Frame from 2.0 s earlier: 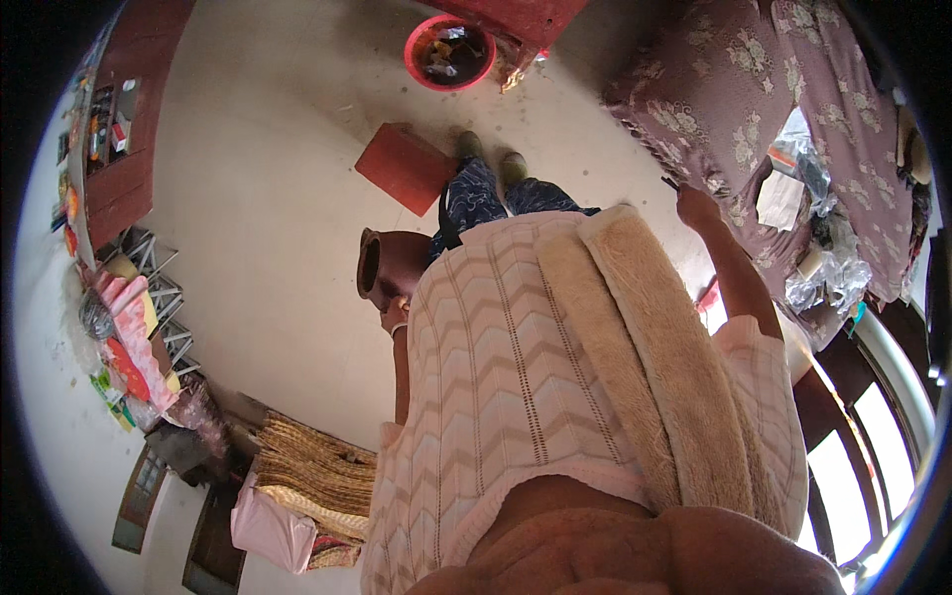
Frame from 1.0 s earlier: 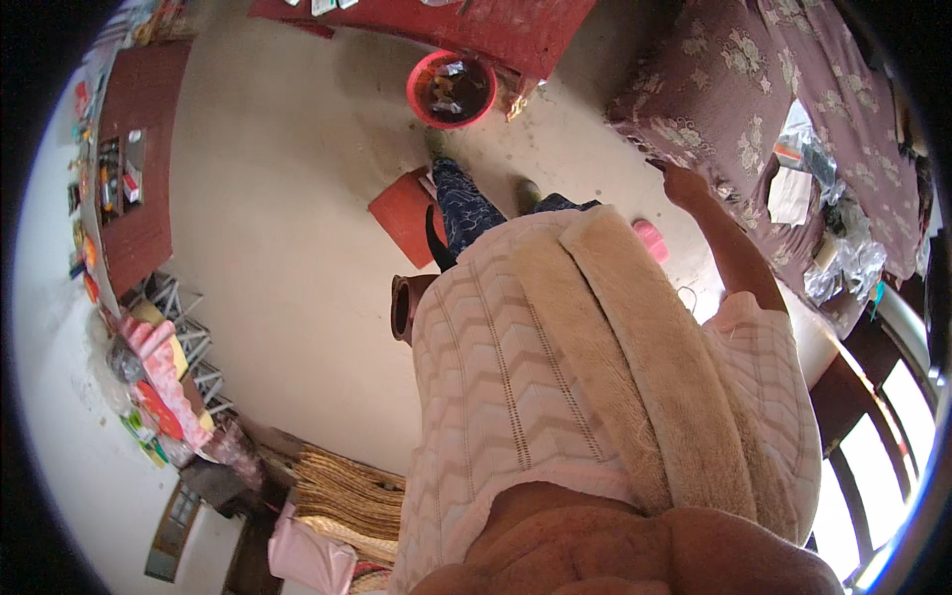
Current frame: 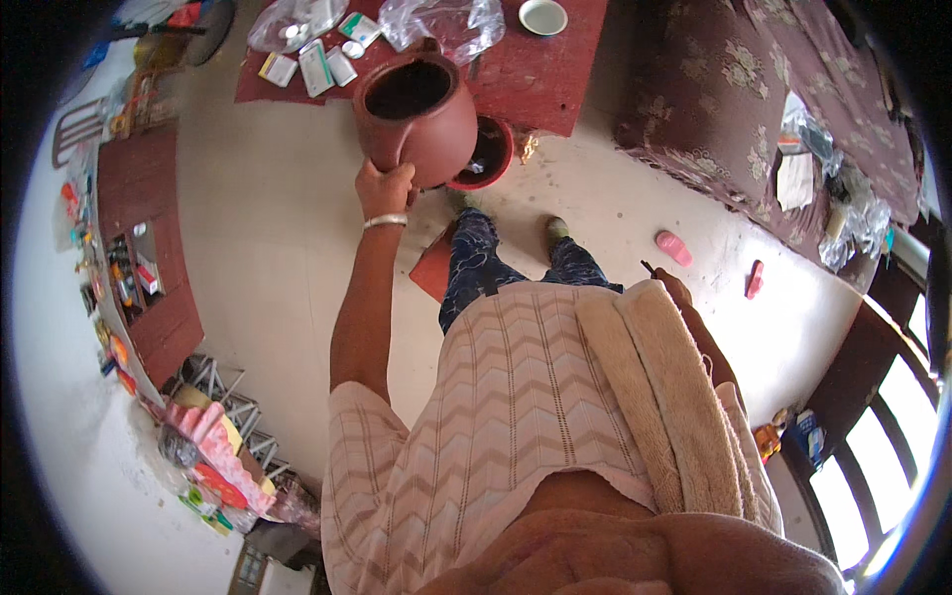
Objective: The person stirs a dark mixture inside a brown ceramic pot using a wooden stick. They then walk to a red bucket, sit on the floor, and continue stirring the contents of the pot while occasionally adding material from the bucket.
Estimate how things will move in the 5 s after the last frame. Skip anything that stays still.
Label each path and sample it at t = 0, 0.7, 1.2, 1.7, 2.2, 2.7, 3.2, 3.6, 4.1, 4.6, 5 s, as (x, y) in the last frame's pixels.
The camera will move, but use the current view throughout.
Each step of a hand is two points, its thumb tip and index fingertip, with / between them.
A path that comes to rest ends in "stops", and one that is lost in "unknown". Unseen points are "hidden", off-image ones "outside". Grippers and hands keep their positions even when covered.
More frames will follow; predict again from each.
brown ceramic pot: (416, 116) (520, 7) (533, 24) (524, 54) (520, 98) stops
pair of dark wooden chopsticks: (650, 269) hidden hidden hidden (598, 319) (612, 318) (627, 318) (640, 317) (627, 324) (624, 330) (621, 336)
red plastic bucket: (485, 152) (485, 152) (485, 152) (485, 152) (485, 152) (485, 152) (485, 152) (485, 152) (485, 152) (513, 143) (508, 136)
left hand: (409, 165)/(398, 162) (467, 35)/(450, 34) (459, 59)/(447, 51) (409, 106)/(402, 105) (441, 226)/(422, 204) (462, 223)/(462, 213) (465, 213)/(470, 208) (463, 211)/(469, 205) (460, 198)/(462, 192) (480, 156)/(466, 144) (473, 150)/(471, 148)
right hand: (654, 282)/(655, 282) (626, 345)/(625, 353) (625, 338)/(624, 335) (587, 284)/(588, 279) (563, 279)/(569, 271) (578, 292)/(584, 284) (604, 294)/(611, 285) (612, 296)/(620, 286) (617, 291)/(625, 282) (607, 299)/(612, 288) (612, 303)/(619, 294)

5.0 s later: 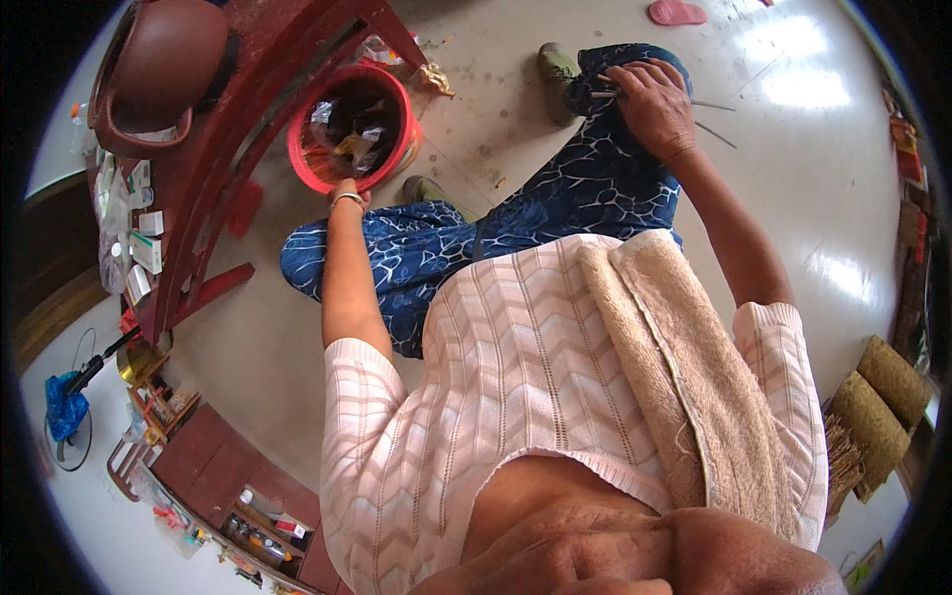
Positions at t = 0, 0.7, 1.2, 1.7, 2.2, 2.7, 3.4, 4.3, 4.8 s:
pair of dark wooden chopsticks: (696, 113) (690, 115) (690, 93) (447, 61) (491, 108) (486, 102) (480, 78) (482, 101) (540, 66)
red plastic bucket: (353, 129) (451, 110) (451, 105) (435, 113) stops
clear plastic liner bag: (351, 132) (351, 132) (446, 112) (447, 128) (447, 121) (447, 121) (448, 128) (447, 121) (464, 80)
left hand: (351, 177)/(351, 179) (485, 156)/(499, 157) (413, 121)/(407, 128) (424, 129)/(418, 132) (420, 120)/(420, 125) (406, 132)/(401, 135) (404, 136)/(403, 142) (402, 133)/(399, 136) (328, 127)/(315, 131)
right hand: (627, 90)/(613, 67) (618, 87)/(608, 63) (618, 74)/(603, 50) (417, 70)/(433, 59) (496, 119)/(481, 101) (499, 112)/(493, 106) (473, 79)/(476, 80) (492, 101)/(488, 94) (549, 50)/(546, 53)

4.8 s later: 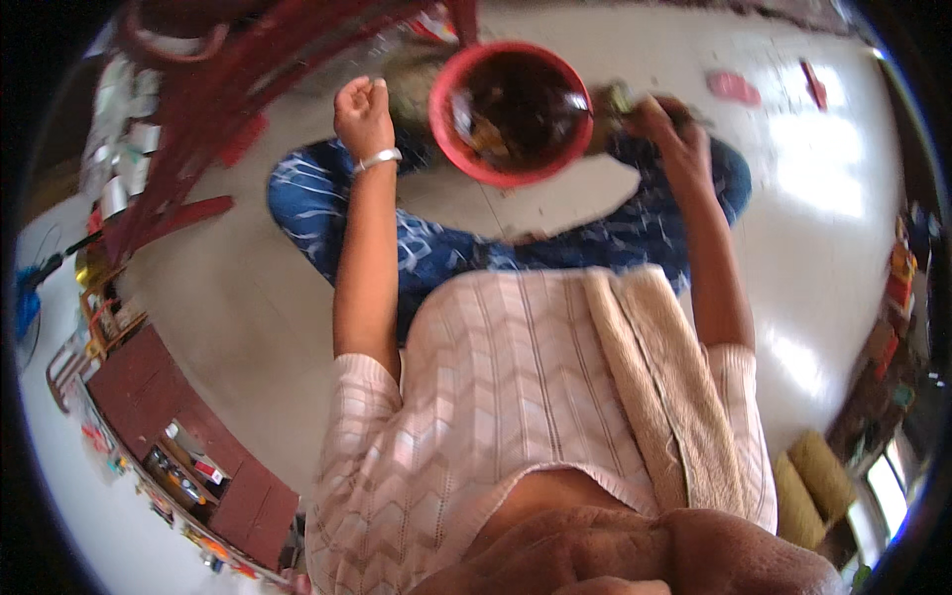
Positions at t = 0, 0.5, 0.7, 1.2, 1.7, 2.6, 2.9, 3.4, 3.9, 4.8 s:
brown ceramic pot: (178, 21) outside outside (219, 3) (402, 118) (472, 175) (470, 167) (445, 176) (442, 179) (455, 174)
pair of dark wooden chopsticks: (632, 115) (673, 114) (655, 114) (637, 113) (620, 88) (576, 150) (575, 154) (594, 127) (555, 107) (572, 125)
left hand: (380, 81)/(363, 80) (193, 18)/(171, 47) (188, 22)/(187, 33) (149, 91)/(151, 94) (266, 190)/(266, 201) (369, 117)/(365, 124) (377, 102)/(369, 111) (373, 103)/(371, 104) (368, 111)/(367, 107) (390, 95)/(381, 96)
right hand: (651, 106)/(642, 103) (741, 127)/(725, 123) (718, 120)/(704, 120) (679, 111)/(672, 108) (628, 97)/(629, 81) (579, 140)/(555, 133) (578, 143)/(556, 137) (621, 123)/(594, 118) (546, 99)/(538, 107) (570, 113)/(559, 119)

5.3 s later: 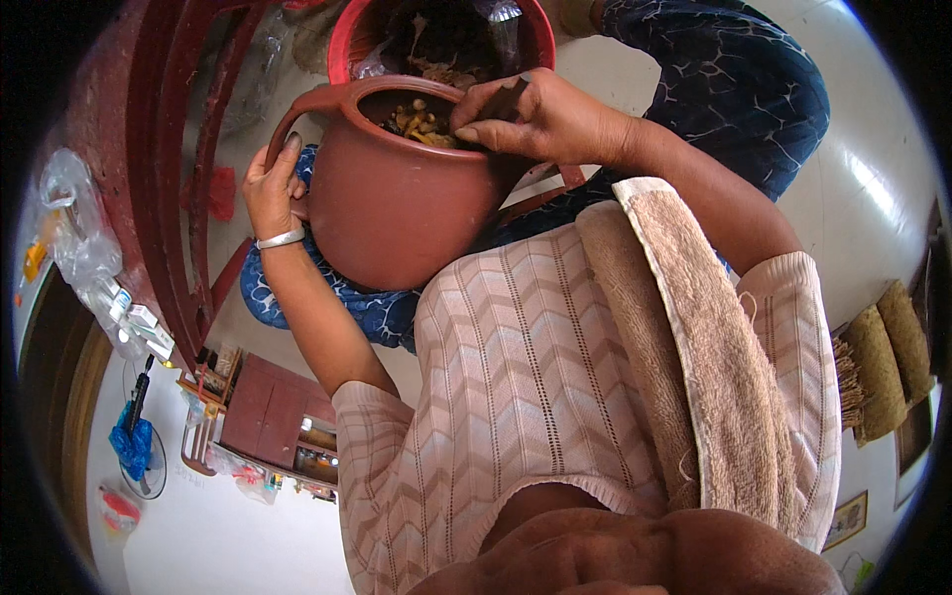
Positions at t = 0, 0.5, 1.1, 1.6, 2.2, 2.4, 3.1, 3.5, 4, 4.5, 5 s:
pair of dark wooden chopsticks: (500, 104) (525, 126) (549, 118) (515, 70) (495, 107) (505, 113) (528, 131) (534, 137) (558, 117) (479, 79) (517, 109)
right hand: (477, 140)/(479, 128) (498, 144)/(484, 121) (533, 131)/(526, 106) (479, 90)/(471, 86) (469, 126)/(458, 115) (478, 128)/(463, 108) (509, 138)/(492, 123) (526, 152)/(511, 127) (552, 131)/(539, 104) (437, 100)/(426, 87) (487, 126)/(473, 102)

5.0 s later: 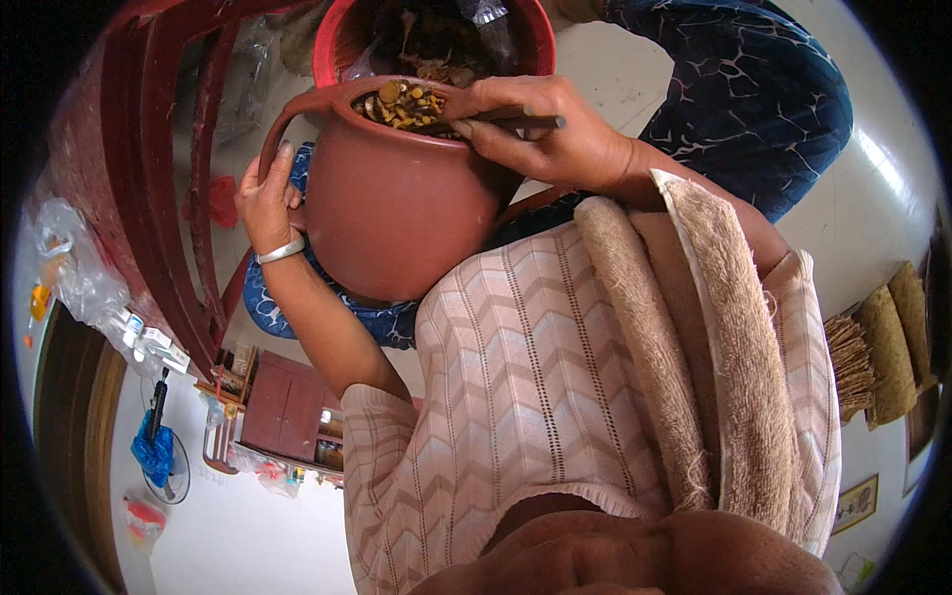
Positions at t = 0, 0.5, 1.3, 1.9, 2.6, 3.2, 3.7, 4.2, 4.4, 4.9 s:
pair of dark wooden chopsticks: (498, 119) (511, 133) (499, 99) (532, 140) (552, 128) (469, 88) (511, 132) (540, 90) (519, 74) (517, 121)
right hand: (468, 140)/(452, 115) (503, 150)/(485, 124) (474, 128)/(460, 116) (503, 154)/(486, 133) (541, 139)/(522, 115) (433, 112)/(422, 99) (488, 149)/(469, 127) (540, 109)/(524, 85) (481, 99)/(470, 98) (490, 141)/(471, 118)

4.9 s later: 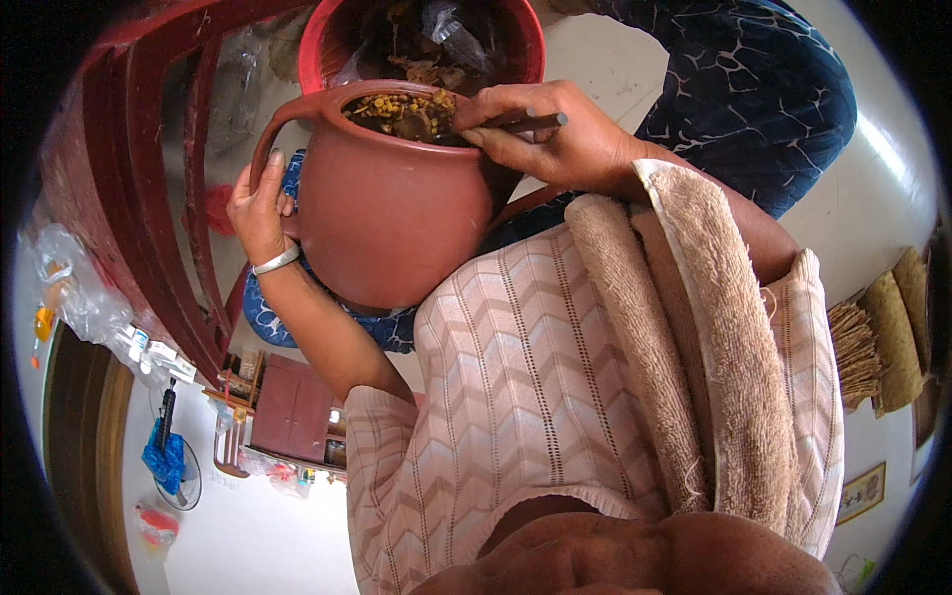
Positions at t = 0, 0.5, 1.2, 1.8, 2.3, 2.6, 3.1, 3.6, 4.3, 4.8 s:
pair of dark wooden chopsticks: (506, 123) (511, 141) (540, 44) (556, 30) (592, 21) (535, 59) (531, 111) (541, 136) (476, 70) (484, 94)
right hand: (478, 145)/(458, 122) (496, 150)/(471, 137) (542, 32)/(518, 27) (545, 35)/(537, 11) (577, 14)/(566, 5) (549, 24)/(523, 30) (497, 128)/(476, 113) (522, 144)/(502, 129) (429, 109)/(429, 104) (445, 122)/(432, 101)

